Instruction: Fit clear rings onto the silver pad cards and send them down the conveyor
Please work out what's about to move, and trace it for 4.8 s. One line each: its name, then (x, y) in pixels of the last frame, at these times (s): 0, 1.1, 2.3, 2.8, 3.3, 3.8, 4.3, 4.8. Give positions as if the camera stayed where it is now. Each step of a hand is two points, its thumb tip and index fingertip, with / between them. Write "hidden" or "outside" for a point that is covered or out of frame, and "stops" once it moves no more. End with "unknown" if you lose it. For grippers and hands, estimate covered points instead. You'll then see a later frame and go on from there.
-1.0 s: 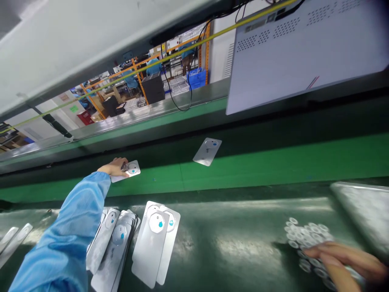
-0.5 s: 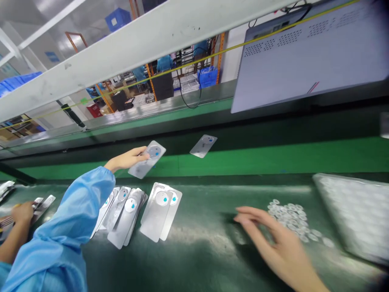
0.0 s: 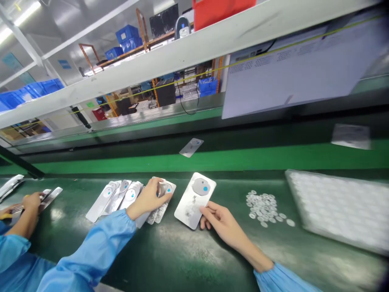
silver pad card: (195, 200) (192, 229) (194, 231) (191, 230) (206, 234) outside outside outside
silver pad card: (191, 147) (191, 147) (191, 147) (191, 147) (191, 147) (191, 147) (149, 150) (170, 155)
left hand: (172, 196)/(166, 184) (200, 214)/(198, 207) (202, 222)/(201, 207) (201, 217)/(198, 203) (213, 215)/(203, 208) (214, 197)/(209, 191) (157, 151)/(154, 148) (177, 158)/(173, 160)
right hand: (197, 208)/(196, 217) (208, 217)/(204, 218) (205, 221)/(201, 221) (309, 258)/(309, 263) outside outside unknown

